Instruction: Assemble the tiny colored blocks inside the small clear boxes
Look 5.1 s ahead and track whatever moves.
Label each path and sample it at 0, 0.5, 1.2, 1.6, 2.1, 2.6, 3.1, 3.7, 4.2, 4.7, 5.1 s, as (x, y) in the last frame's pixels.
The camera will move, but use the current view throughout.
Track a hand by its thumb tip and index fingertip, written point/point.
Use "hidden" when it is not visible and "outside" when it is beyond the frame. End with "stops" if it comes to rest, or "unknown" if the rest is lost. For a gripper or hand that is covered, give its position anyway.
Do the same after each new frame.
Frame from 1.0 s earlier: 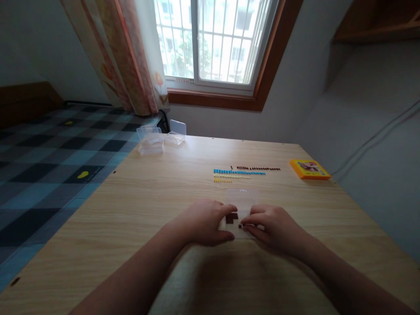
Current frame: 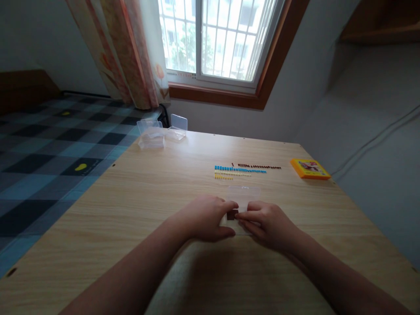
tiny brown block: (232, 164) (232, 164) (232, 164) (232, 164) (232, 164) (232, 164) (232, 164) (232, 164) (232, 164) (242, 184) (256, 213)
left hand: (232, 234)/(235, 215) (231, 233)/(235, 217) (231, 234)/(235, 218) (231, 234)/(235, 218) (232, 235)/(236, 224) (230, 233)/(235, 228) (230, 233)/(237, 225) (238, 211)/(220, 216) (206, 179)/(201, 192) (215, 182)/(207, 195) (220, 184)/(213, 194)
right hand: (242, 222)/(236, 222) (244, 223)/(236, 224) (246, 222)/(242, 227) (246, 223)/(242, 227) (247, 223)/(244, 228) (246, 223)/(246, 229) (246, 223)/(247, 229) (265, 206)/(257, 205) (234, 160)/(236, 162) (233, 158)/(234, 159) (259, 211)/(257, 214)

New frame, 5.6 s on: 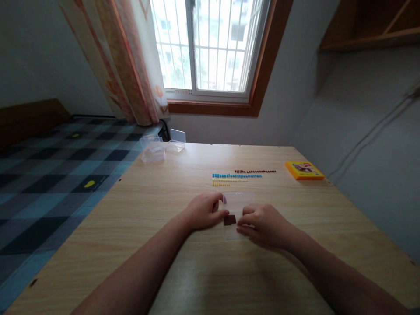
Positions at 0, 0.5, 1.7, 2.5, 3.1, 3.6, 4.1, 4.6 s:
tiny brown block: (236, 171) (236, 171) (236, 171) (236, 171) (236, 171) (234, 170) (243, 226) (239, 221)
right hand: (241, 228)/(242, 232) (244, 229)/(241, 235) (241, 231)/(243, 238) (265, 176)/(259, 174) (237, 170)/(238, 169) (234, 168)/(233, 169) (248, 227)/(246, 231) (244, 221)/(240, 224)

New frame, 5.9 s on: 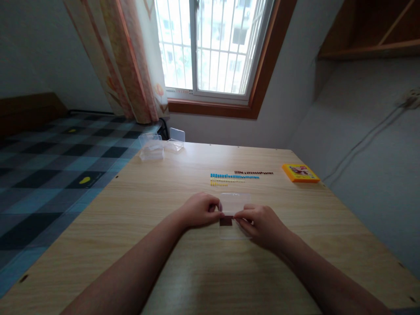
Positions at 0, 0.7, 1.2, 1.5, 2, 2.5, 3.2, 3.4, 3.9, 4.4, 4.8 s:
tiny brown block: (235, 172) (235, 172) (235, 172) (235, 172) hidden hidden (232, 171) (233, 168) (255, 210) (239, 222) (238, 222)
left hand: (221, 216)/(219, 216) (223, 211)/(218, 215) (209, 183)/(211, 201) (210, 184)/(210, 202) (212, 186)/(210, 203) (212, 187)/(210, 204) (212, 188)/(210, 204) (212, 188)/(210, 204) (222, 211)/(217, 207) (220, 220)/(218, 218) (219, 218)/(217, 219)
right hand: (239, 220)/(234, 223) (259, 202)/(253, 203) (247, 171)/(244, 171) (237, 170)/(237, 169) (237, 172)/(235, 173) (236, 173)/(234, 173) (234, 173)/(234, 173) (235, 169)/(235, 170) (260, 214)/(254, 212) (244, 225)/(242, 230) (248, 223)/(245, 231)

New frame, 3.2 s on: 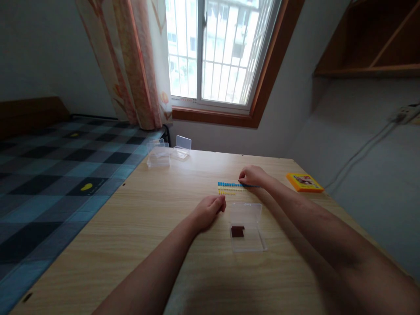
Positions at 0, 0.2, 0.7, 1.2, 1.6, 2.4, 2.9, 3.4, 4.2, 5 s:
tiny brown block: (240, 179) (241, 177) (273, 221) (252, 232) (251, 232) (246, 229) (245, 228) (243, 228) hidden hidden
tiny brown block: hidden (240, 180) (240, 180) (240, 180) (240, 180) (240, 180) (240, 180) (240, 180) (239, 180) (277, 236)
left hand: (224, 196)/(221, 213) (224, 196)/(221, 213) (234, 221)/(228, 216) (232, 229)/(229, 227) (231, 228)/(228, 229) stops
right hand: (240, 181)/(240, 181) (242, 177)/(242, 178) (276, 224)/(270, 222) (256, 236)/(254, 241) (260, 233)/(258, 241) (255, 231)/(252, 239) (253, 232)/(247, 236) (265, 230)/(258, 235) (241, 179)/(242, 180) (282, 240)/(275, 238)

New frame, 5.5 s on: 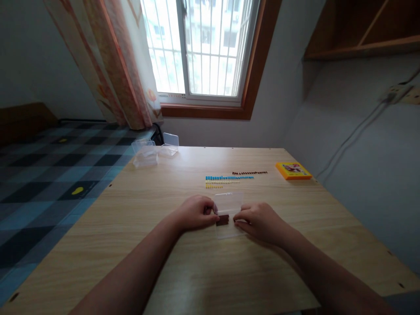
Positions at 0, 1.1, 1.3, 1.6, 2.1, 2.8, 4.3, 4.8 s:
right hand: (239, 223)/(238, 228) (237, 222)/(235, 228) (236, 223)/(237, 230) (234, 221)/(236, 228) (235, 220)/(234, 226) (270, 175)/(268, 176) (265, 171)/(267, 171) (266, 171)/(266, 172)

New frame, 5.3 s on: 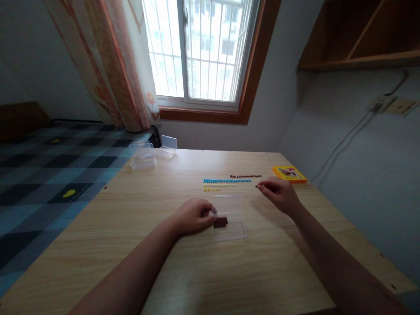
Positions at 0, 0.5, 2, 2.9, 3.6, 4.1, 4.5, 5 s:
tiny brown block: (257, 186) (230, 225) (225, 229) (225, 230) (225, 232) (224, 227) stops
right hand: (257, 188)/(255, 189) (236, 229)/(236, 236) (236, 231)/(232, 235) (236, 232)/(228, 232) (243, 235)/(232, 238) (239, 231)/(230, 234) (237, 233)/(229, 234) (236, 228)/(230, 229)

